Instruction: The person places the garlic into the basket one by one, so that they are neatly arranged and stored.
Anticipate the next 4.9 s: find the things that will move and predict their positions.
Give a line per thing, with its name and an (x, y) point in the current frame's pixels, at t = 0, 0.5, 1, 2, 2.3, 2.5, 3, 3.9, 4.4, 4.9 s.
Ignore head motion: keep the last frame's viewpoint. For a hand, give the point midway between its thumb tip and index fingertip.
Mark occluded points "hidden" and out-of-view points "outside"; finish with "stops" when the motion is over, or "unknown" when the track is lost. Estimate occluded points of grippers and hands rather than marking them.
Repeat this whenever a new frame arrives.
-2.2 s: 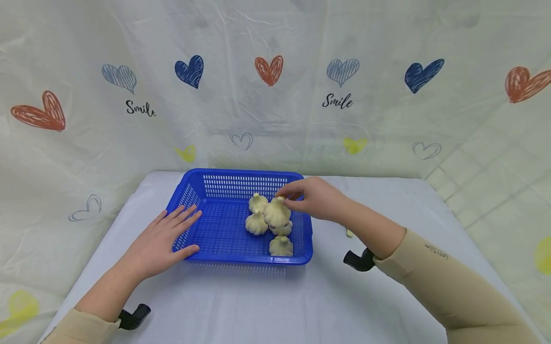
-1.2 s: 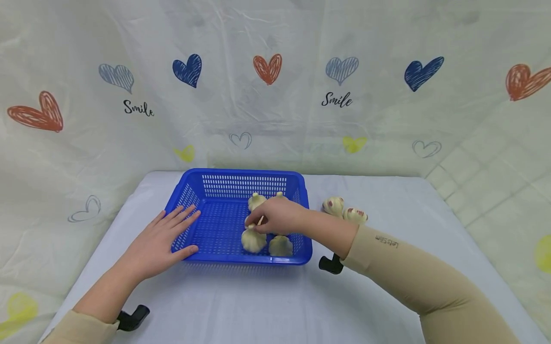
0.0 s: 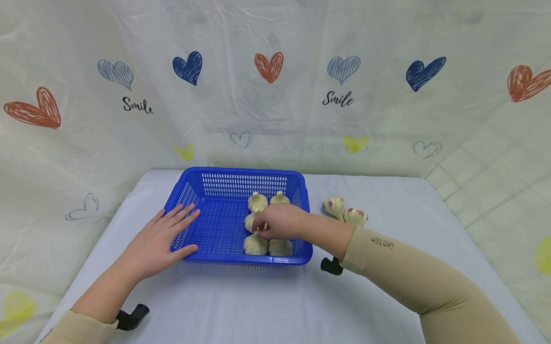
white garlic bulb: (356, 217) (356, 217) (356, 217) (356, 217) (356, 217) (356, 217) (356, 217) (350, 218) (348, 226) (337, 235)
right hand: (264, 235) (264, 236) (263, 229) (317, 207) (341, 212) (354, 213) (362, 218) (360, 221) (359, 226) (346, 233)

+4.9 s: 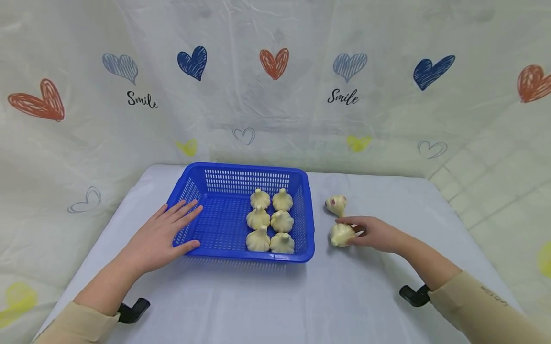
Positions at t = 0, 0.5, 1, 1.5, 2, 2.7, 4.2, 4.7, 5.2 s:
white garlic bulb: (343, 234) (338, 232) (337, 231) (338, 232) (338, 232) (333, 230) (328, 200) (296, 180) (259, 180)
right hand: (349, 233) (349, 230) (349, 228) (352, 228) (349, 230) (350, 229) (343, 191) (308, 170) (266, 170)

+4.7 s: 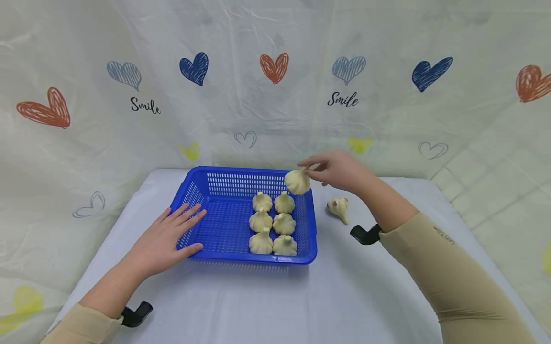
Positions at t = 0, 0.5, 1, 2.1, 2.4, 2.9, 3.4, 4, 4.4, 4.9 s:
white garlic bulb: (297, 182) (261, 183) (240, 190) (242, 200) stops
right hand: (309, 171) (268, 172) (244, 182) (248, 193) (249, 193) (245, 195) (247, 188) (268, 171) (308, 180) (349, 195)

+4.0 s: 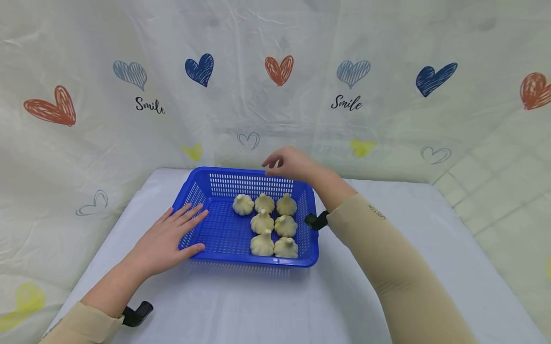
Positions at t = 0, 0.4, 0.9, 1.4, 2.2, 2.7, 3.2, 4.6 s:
white garlic bulb: (341, 208) (341, 208) (341, 208) (341, 208) (341, 210) (341, 210) (345, 219) (343, 230)
right hand: (271, 172) (311, 182) (351, 198) (353, 204) (345, 205) (342, 210) (347, 220) (344, 232)

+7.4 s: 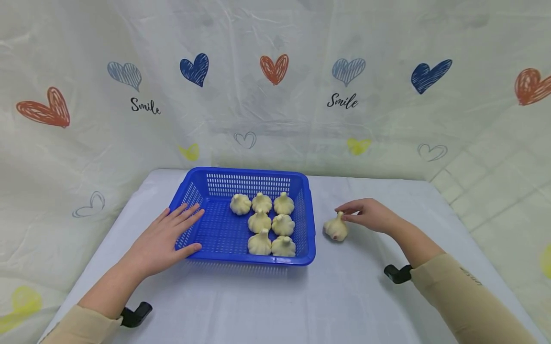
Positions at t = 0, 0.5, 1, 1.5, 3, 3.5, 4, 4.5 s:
white garlic bulb: (336, 228) (333, 223) (331, 209) (321, 201) (236, 212) (237, 217) stops
right hand: (347, 216) (347, 214) (345, 201) (336, 191) (242, 204) (241, 211) stops

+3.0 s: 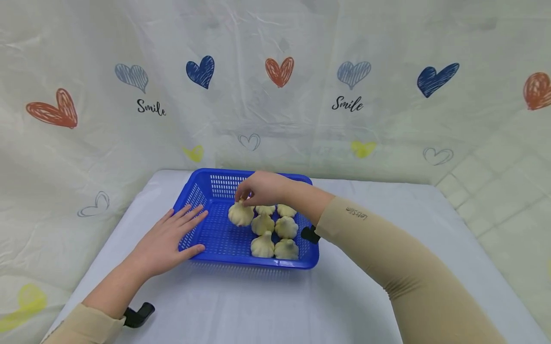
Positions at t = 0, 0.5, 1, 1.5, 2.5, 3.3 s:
right hand: (246, 206) (245, 213) (244, 215) (243, 213) (262, 196) (329, 213)

